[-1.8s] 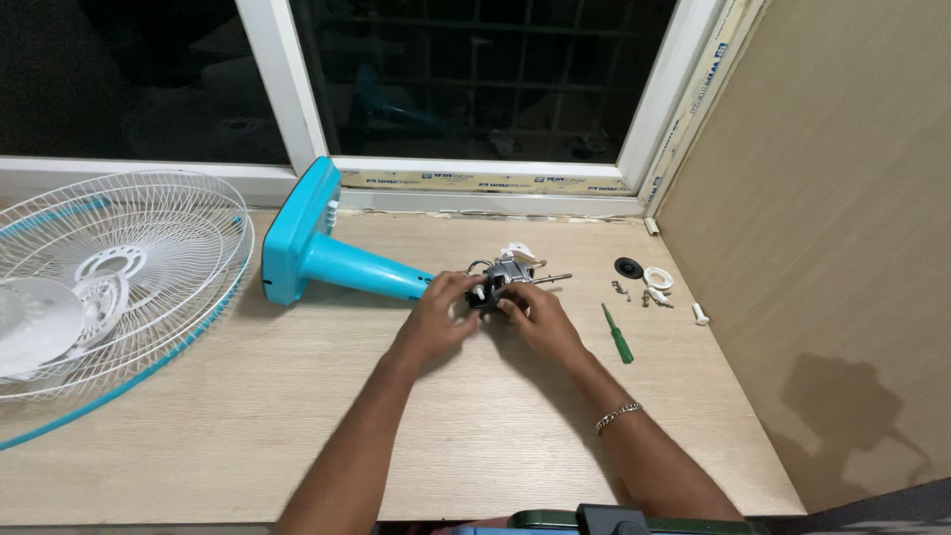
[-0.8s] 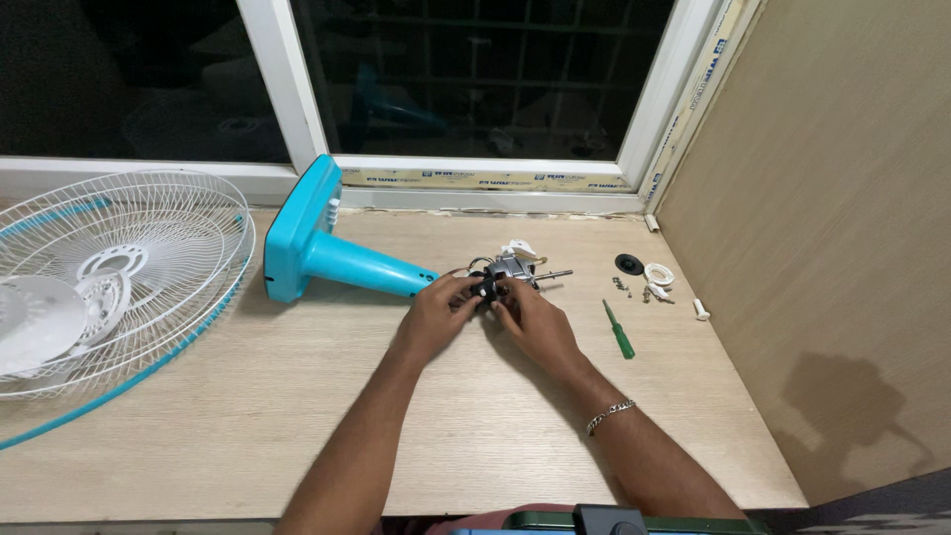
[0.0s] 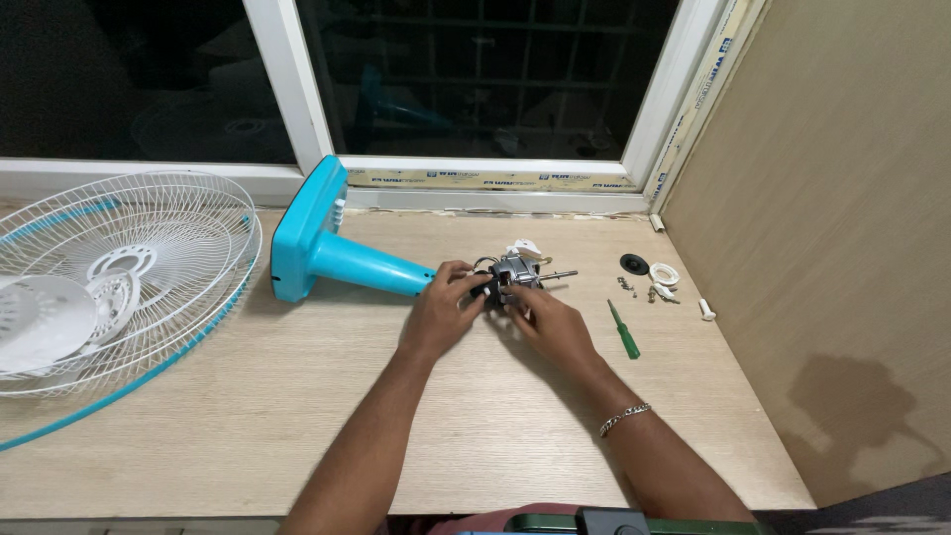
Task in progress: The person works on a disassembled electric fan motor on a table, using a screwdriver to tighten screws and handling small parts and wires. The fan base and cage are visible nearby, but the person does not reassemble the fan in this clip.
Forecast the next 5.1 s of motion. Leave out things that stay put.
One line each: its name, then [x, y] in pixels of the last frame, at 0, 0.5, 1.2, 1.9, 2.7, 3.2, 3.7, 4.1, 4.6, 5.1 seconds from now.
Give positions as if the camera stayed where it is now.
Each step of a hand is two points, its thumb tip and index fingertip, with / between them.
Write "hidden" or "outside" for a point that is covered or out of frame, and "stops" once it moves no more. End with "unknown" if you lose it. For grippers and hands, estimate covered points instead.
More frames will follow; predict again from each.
small metal screw: hidden hidden hidden hidden hidden hidden hidden hidden [643, 288] [669, 269]
left hand: [488, 299]/[489, 278] [486, 294]/[487, 269] [481, 296]/[488, 271] [487, 305]/[494, 274] [505, 308]/[502, 267] [618, 312]/[620, 294] [605, 306]/[599, 286] stops
right hand: [507, 309]/[504, 288] [492, 326]/[491, 289] [490, 319]/[492, 286] [520, 308]/[518, 283] [610, 289]/[610, 285] [649, 297]/[651, 286] [648, 290]/[648, 281] [648, 289]/[651, 279] [647, 291]/[643, 288] [676, 269]/[671, 267]

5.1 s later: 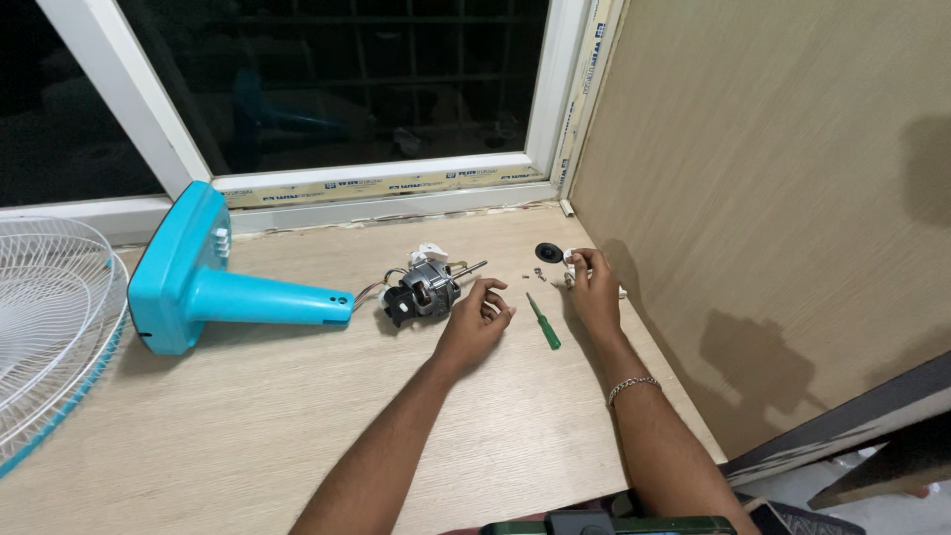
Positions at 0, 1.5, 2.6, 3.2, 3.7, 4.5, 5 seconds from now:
small metal screw: [572, 257] [524, 272] [408, 341] hidden hidden hidden hidden
left hand: [513, 311]/[506, 292] [400, 318]/[398, 292] stops
right hand: [578, 256]/[573, 254] [527, 287]/[524, 266] [409, 346]/[401, 345] [404, 340]/[400, 327] [397, 350]/[396, 331] [408, 338]/[405, 311] [406, 336]/[403, 322]

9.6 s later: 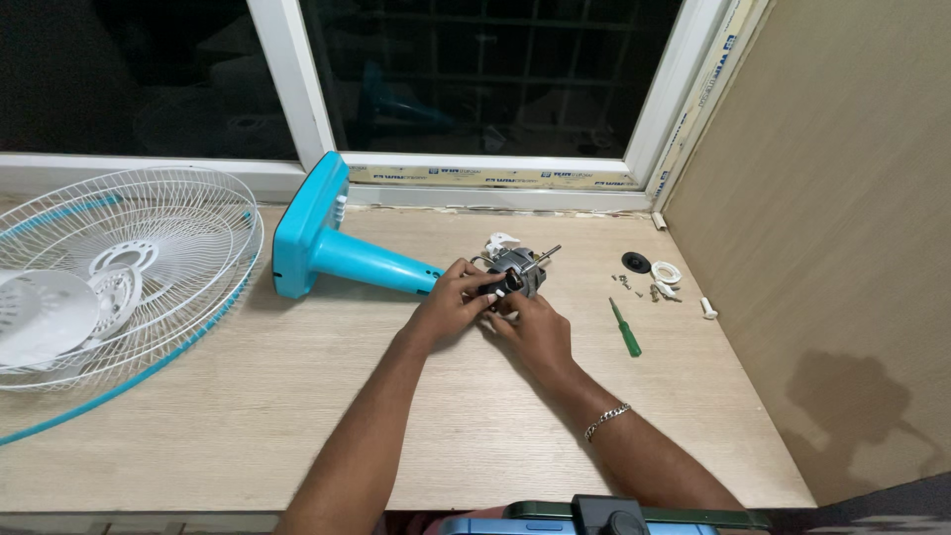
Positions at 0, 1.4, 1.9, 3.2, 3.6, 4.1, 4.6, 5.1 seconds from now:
small metal screw: hidden [575, 275] [573, 289] hidden hidden hidden [497, 310] [497, 311]
left hand: [493, 300]/[506, 276] [483, 291]/[496, 271] [470, 290]/[492, 254] [487, 316]/[503, 277] [489, 315]/[500, 274] [485, 314]/[498, 270] stops
right hand: [485, 324]/[500, 316] [572, 281]/[578, 289] [570, 303]/[581, 305] [489, 310]/[494, 308] [487, 311]/[495, 307] [501, 319]/[508, 313] stops

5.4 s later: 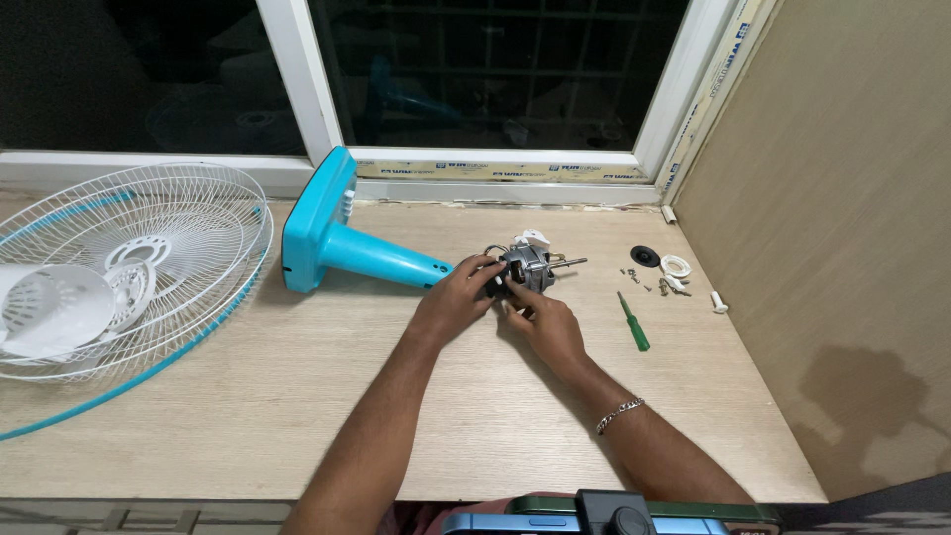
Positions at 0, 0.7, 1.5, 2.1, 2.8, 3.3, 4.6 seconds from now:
right hand: [505, 310]/[507, 281] [500, 315]/[506, 279] [507, 306]/[506, 298] [510, 306]/[508, 292] [511, 305]/[508, 299] stops

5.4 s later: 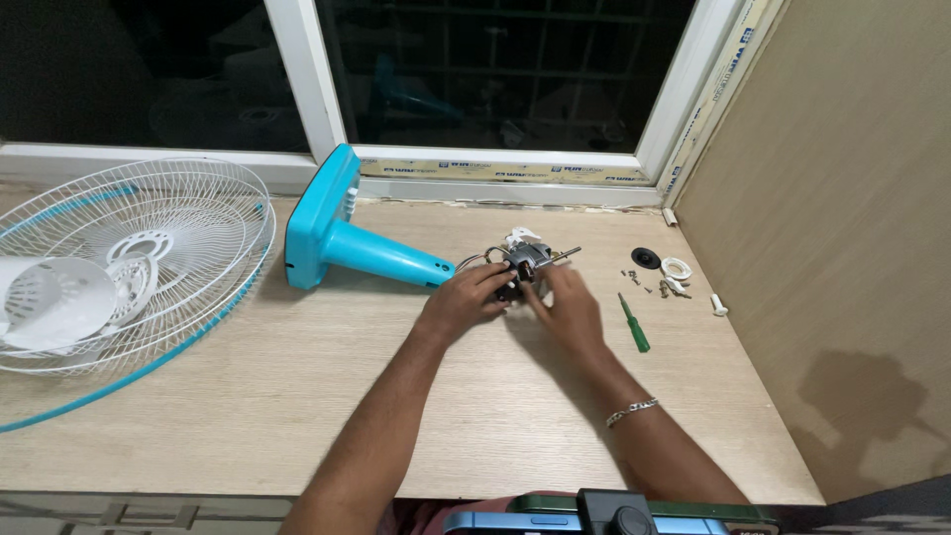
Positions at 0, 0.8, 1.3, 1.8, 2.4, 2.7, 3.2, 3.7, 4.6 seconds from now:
green screwdriver: [636, 325] [623, 278] [536, 304] [518, 323] [519, 321] [519, 320] [514, 317] [518, 324] [529, 309]
right hand: [521, 297]/[531, 290] [624, 280]/[625, 277] [531, 306]/[527, 294] [510, 329]/[524, 328] [509, 325]/[523, 327] [510, 324]/[523, 325] [510, 331]/[509, 326] [511, 324]/[525, 325] [522, 316]/[521, 301]

